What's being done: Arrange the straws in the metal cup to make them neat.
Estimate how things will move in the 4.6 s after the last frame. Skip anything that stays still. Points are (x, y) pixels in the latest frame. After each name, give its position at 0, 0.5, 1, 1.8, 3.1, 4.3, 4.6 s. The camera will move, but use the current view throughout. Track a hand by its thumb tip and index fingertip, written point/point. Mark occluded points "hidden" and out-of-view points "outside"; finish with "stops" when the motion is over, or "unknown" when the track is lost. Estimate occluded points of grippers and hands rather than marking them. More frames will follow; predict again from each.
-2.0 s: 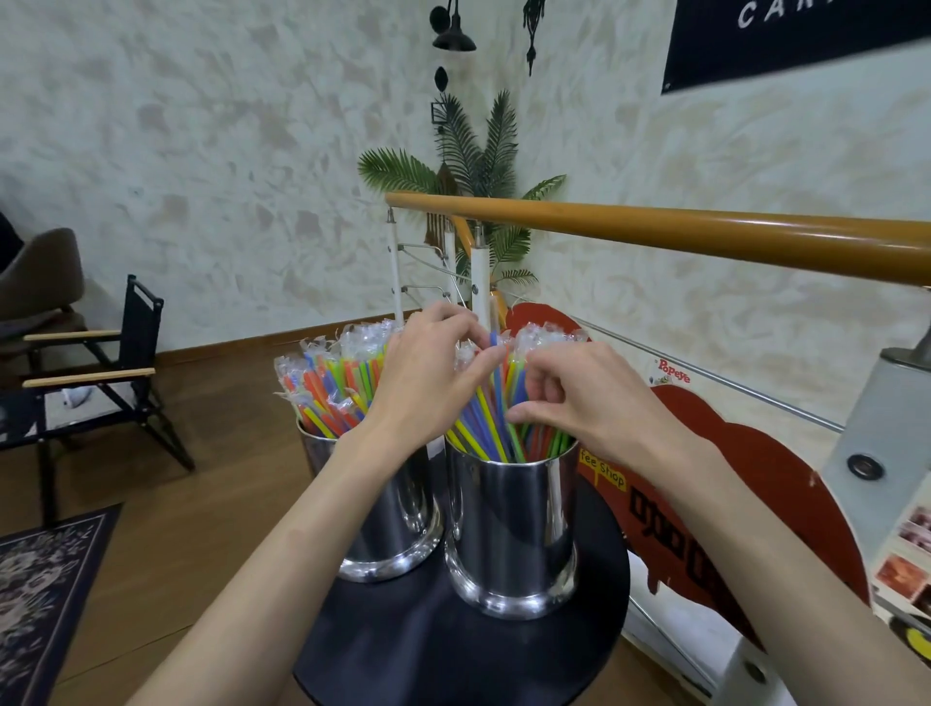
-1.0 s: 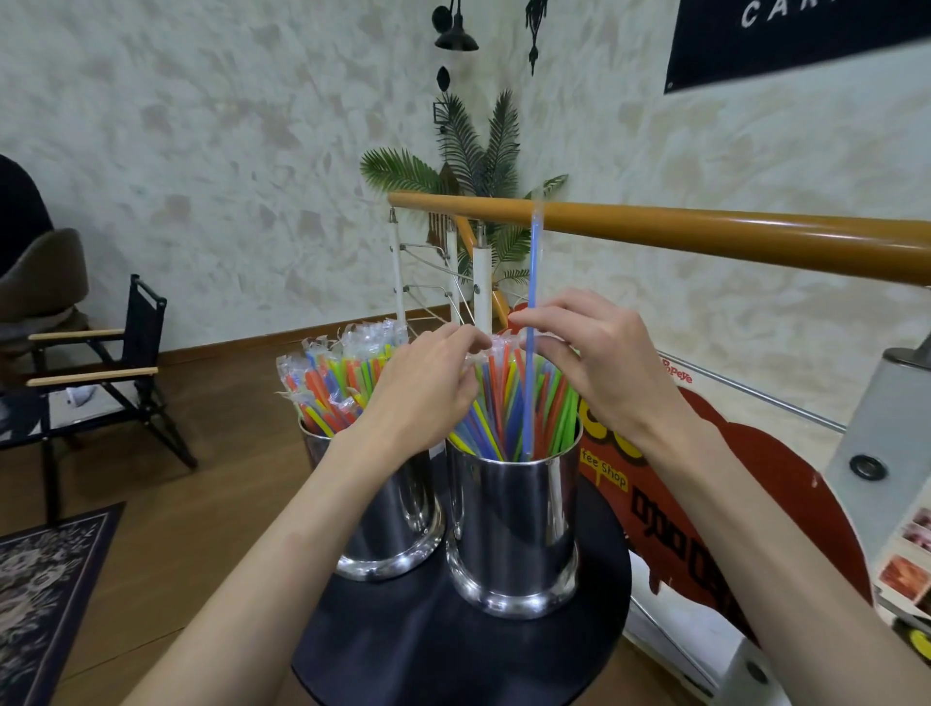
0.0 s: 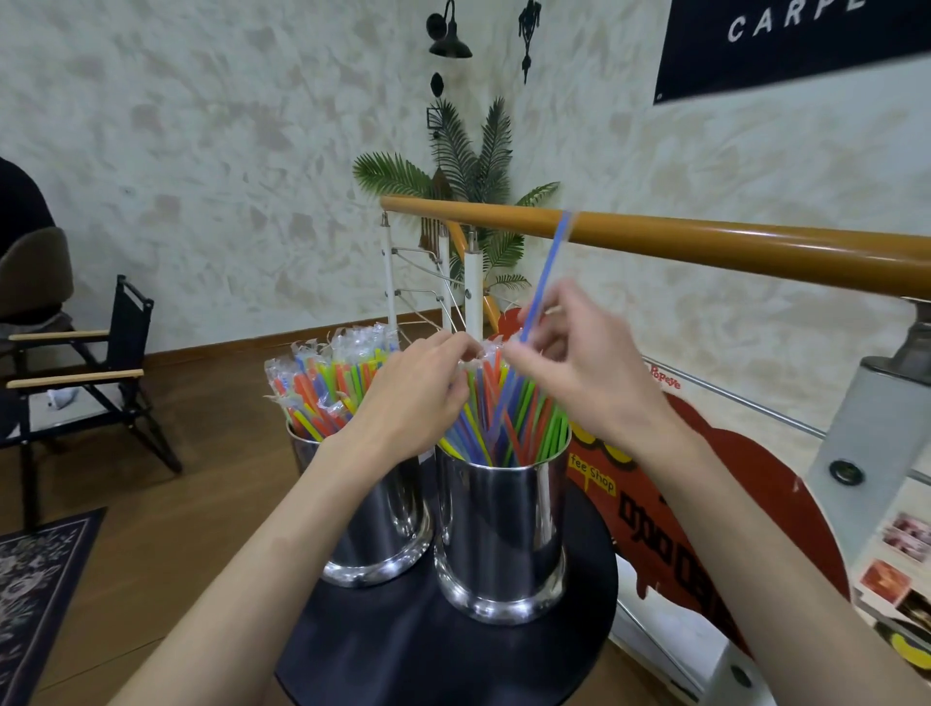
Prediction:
blue wrapped straw: (528, 328) (479, 423) hidden hidden hidden hidden hidden
left hand: (464, 366)/(479, 347) (485, 352)/(493, 336) (503, 378)/(500, 354) (514, 393)/(501, 385) (497, 402)/(480, 376) (500, 393)/(490, 391) (498, 389)/(488, 381)
right hand: (503, 335)/(521, 325) (479, 431)/(506, 431) (548, 409)/(551, 381) (537, 395)/(533, 383) (508, 419)/(517, 379) (514, 399)/(524, 393) (507, 409)/(519, 394)

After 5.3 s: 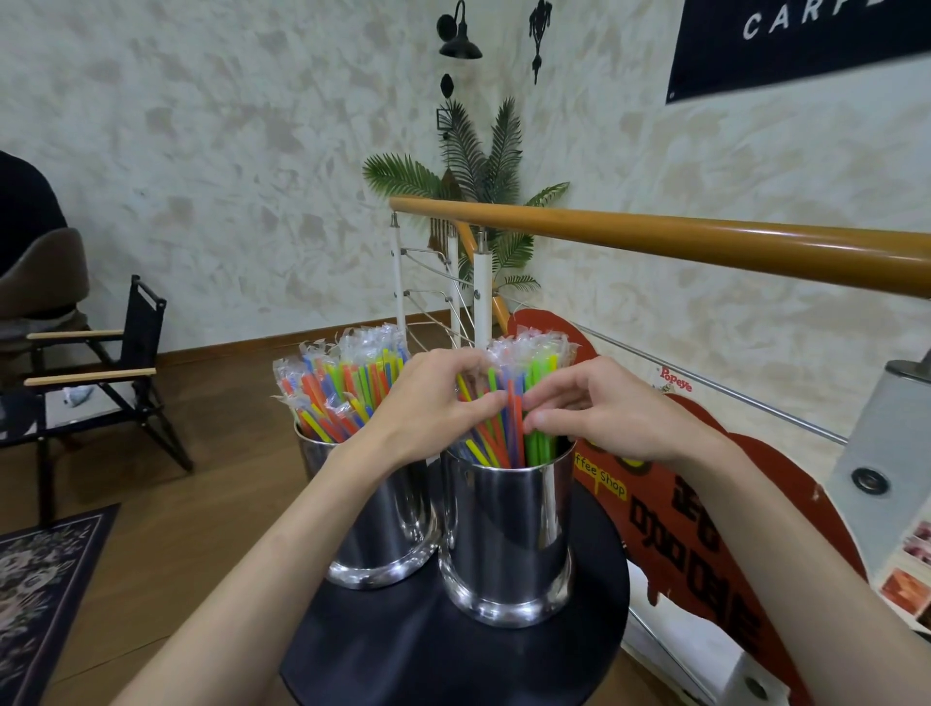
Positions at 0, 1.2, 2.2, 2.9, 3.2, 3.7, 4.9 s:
left hand: (512, 391)/(499, 395) (496, 397)/(507, 377) (496, 356)/(496, 372) (479, 340)/(493, 374) (478, 346)/(496, 367) (497, 399)/(499, 364) (487, 386)/(492, 351)
right hand: (528, 422)/(516, 410) (506, 402)/(520, 394) (484, 421)/(508, 394) (490, 418)/(505, 404) (498, 411)/(507, 401) (507, 403)/(513, 399) (516, 390)/(530, 387)

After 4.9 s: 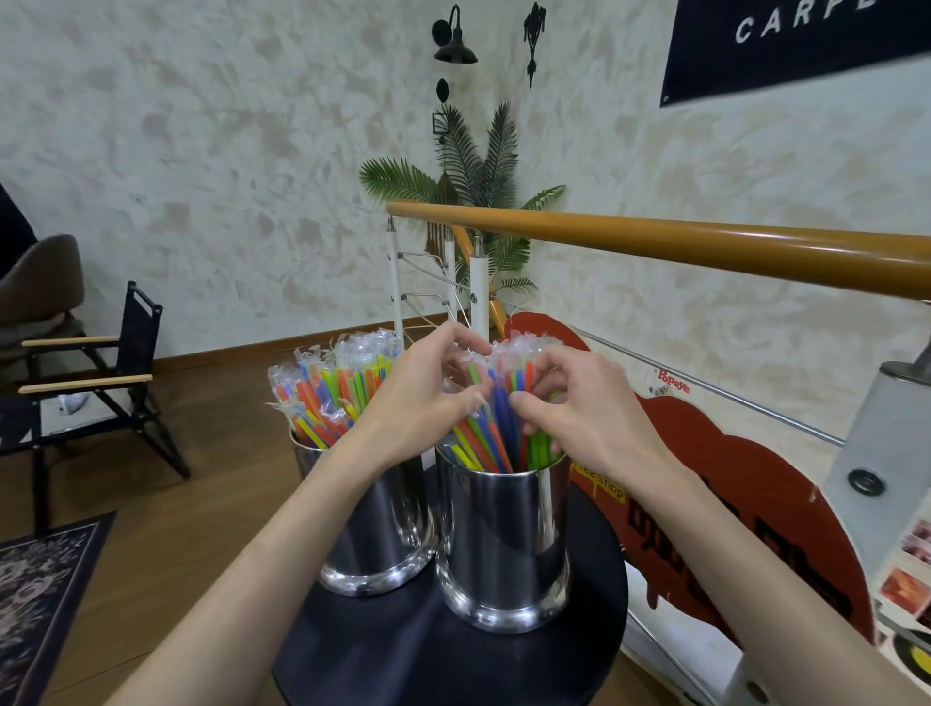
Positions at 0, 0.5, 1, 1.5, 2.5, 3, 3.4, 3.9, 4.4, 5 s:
pair of red and blue straws: hidden (526, 402) (536, 387) (559, 353) (474, 381) (484, 416) hidden hidden hidden hidden
left hand: (482, 391)/(488, 356) (482, 340)/(486, 374) (525, 412)/(497, 407) (484, 393)/(481, 378) (487, 337)/(469, 295) (486, 344)/(476, 360) (523, 405)/(483, 364) (503, 398)/(492, 373) (502, 398)/(491, 365) (508, 410)/(493, 365)
right hand: (512, 395)/(526, 392) (523, 373)/(518, 373) (556, 368)/(520, 347) (579, 287)/(580, 259) (491, 464)/(504, 449) (504, 418)/(522, 416) (506, 414)/(528, 411) (514, 408)/(533, 430) (526, 412)/(529, 418) (496, 439)/(519, 447)

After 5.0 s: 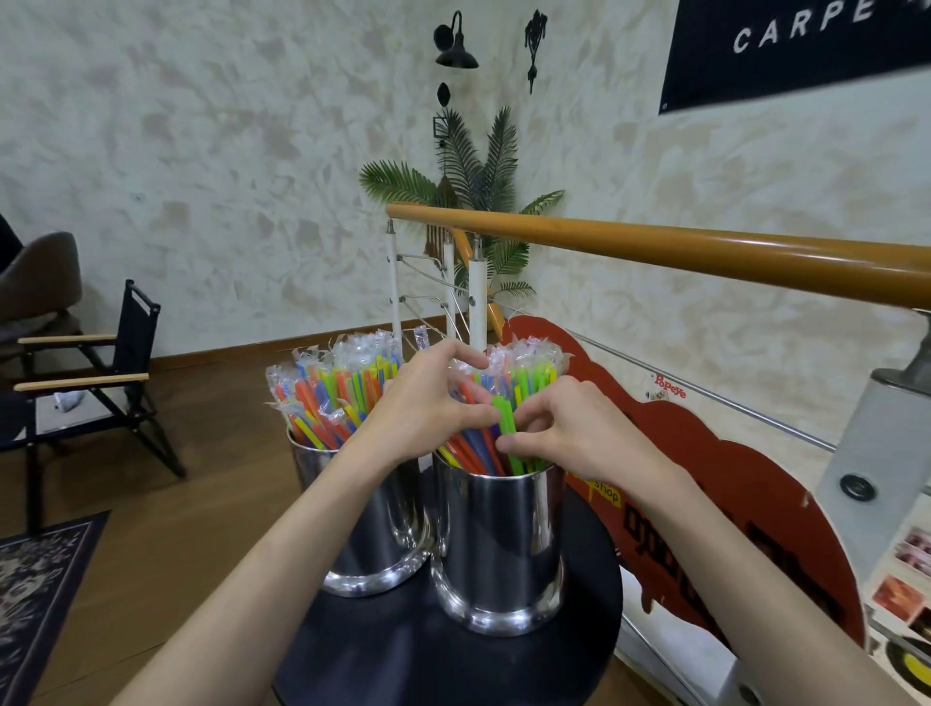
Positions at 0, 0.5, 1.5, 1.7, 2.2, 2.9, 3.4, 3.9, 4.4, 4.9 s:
pair of thick green straws: (508, 428) (528, 396) (494, 390) (514, 366) (535, 343) (533, 335) (472, 404) (473, 439) stops
yellow wrapped straw: hidden hidden hidden hidden hidden hidden (496, 407) (509, 421) (532, 365) (516, 353)
left hand: (505, 412)/(490, 367) (505, 422)/(502, 404) (496, 324)/(485, 346) (453, 293)/(480, 322) (465, 364)/(478, 360) (463, 362)/(475, 353) (487, 351)/(477, 347) (475, 400)/(473, 369) (506, 418)/(496, 403) (505, 421)/(502, 420)
right hand: (492, 441)/(516, 449) (509, 376)/(521, 389) (518, 414)/(476, 410) (533, 383)/(491, 379) (537, 315)/(526, 285) (497, 346)/(527, 378) (483, 459)/(498, 444) (492, 420)/(523, 416) (523, 326)/(531, 315) (530, 332)/(501, 323)

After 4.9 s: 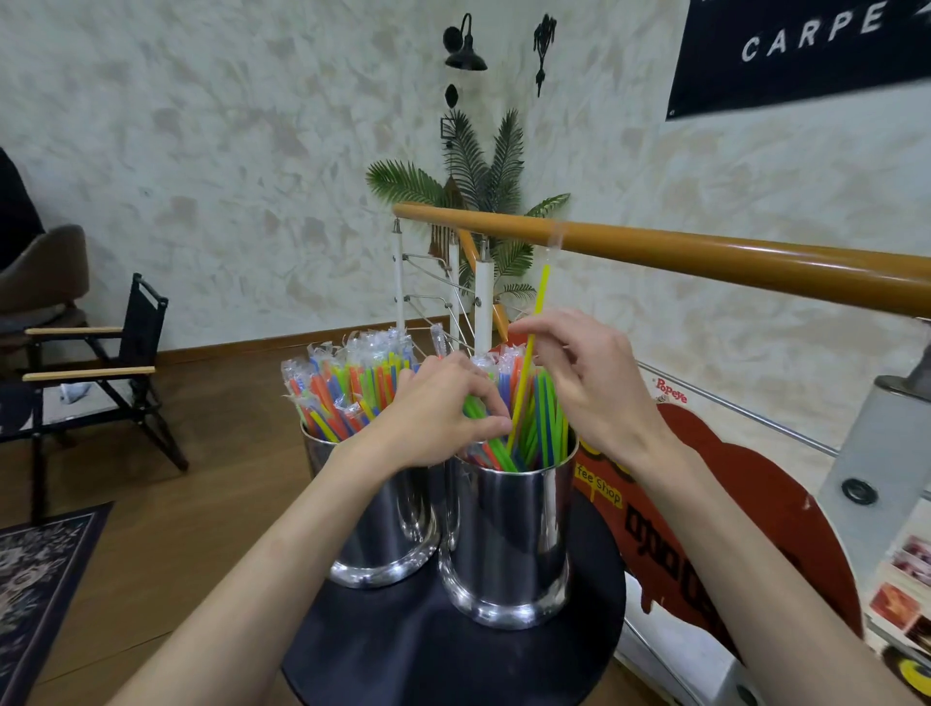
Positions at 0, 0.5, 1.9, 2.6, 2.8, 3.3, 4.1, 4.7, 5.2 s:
yellow wrapped straw: (529, 352) (558, 325) (492, 423) (490, 420) (488, 421) (487, 421) hidden hidden hidden
pair of thin green and blue straws: hidden hidden hidden hidden hidden hidden (540, 362) (517, 350) (551, 320)
left hand: (517, 418)/(513, 418) (486, 393)/(501, 394) (509, 403)/(505, 367) (505, 413)/(505, 381) (501, 416)/(502, 383) (495, 426)/(498, 388) (538, 400)/(523, 390) (522, 406)/(491, 428) (482, 383)/(512, 393)
right hand: (543, 333)/(515, 323) (573, 322)/(561, 281) (512, 411)/(545, 417) (519, 406)/(550, 408) (510, 403)/(549, 405) (522, 400)/(548, 405) (532, 325)/(546, 319) (527, 361)/(505, 358) (553, 330)/(536, 318)

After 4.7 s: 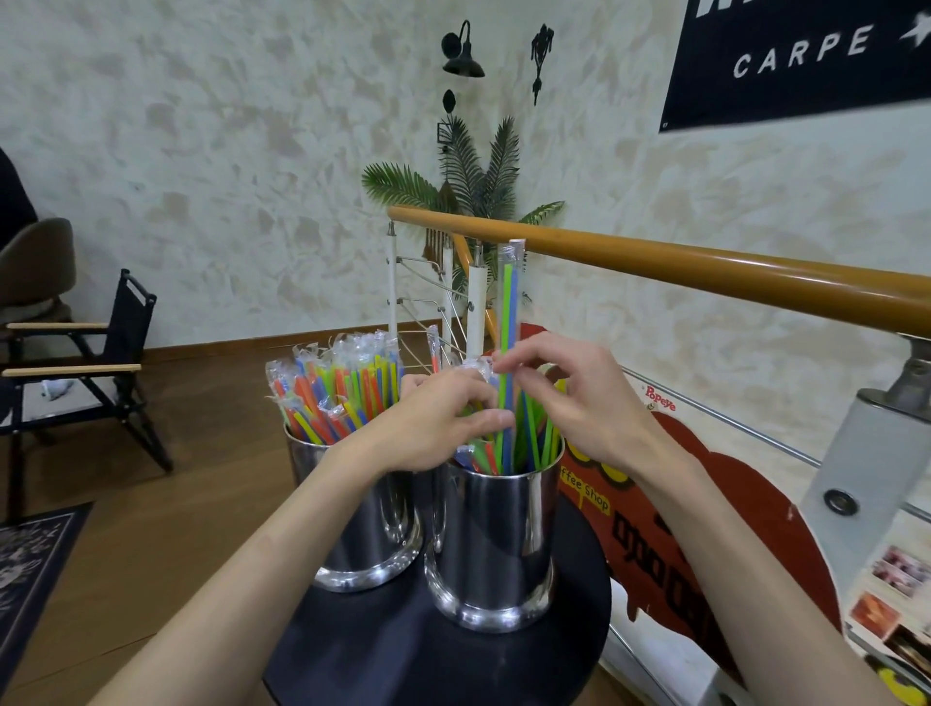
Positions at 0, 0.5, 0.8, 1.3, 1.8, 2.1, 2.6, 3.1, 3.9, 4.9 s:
bunch of colorful wrapped straws: (509, 425) (499, 419) (504, 418) (493, 420) (498, 417) (511, 415) (524, 411) (520, 416) (503, 413) (505, 411)
pair of thin green and blue straws: (508, 357) (542, 328) (537, 312) (518, 371) (491, 424) (498, 433) hidden hidden hidden hidden
left hand: (512, 413)/(481, 434) (472, 389)/(502, 399) (465, 388)/(487, 397) (480, 338)/(477, 311) (490, 365)/(492, 357) (499, 383)/(492, 398) (545, 444)/(526, 353) (544, 394)/(518, 367) (514, 390)/(495, 342) (497, 406)/(503, 341)
right hand: (517, 367)/(496, 364) (544, 337)/(528, 325) (541, 313)/(538, 281) (493, 389)/(511, 398) (516, 392)/(534, 406) (556, 404)/(559, 398) (534, 421)/(549, 426) (534, 395)/(521, 389) (516, 397)/(507, 393) (518, 403)/(524, 383)

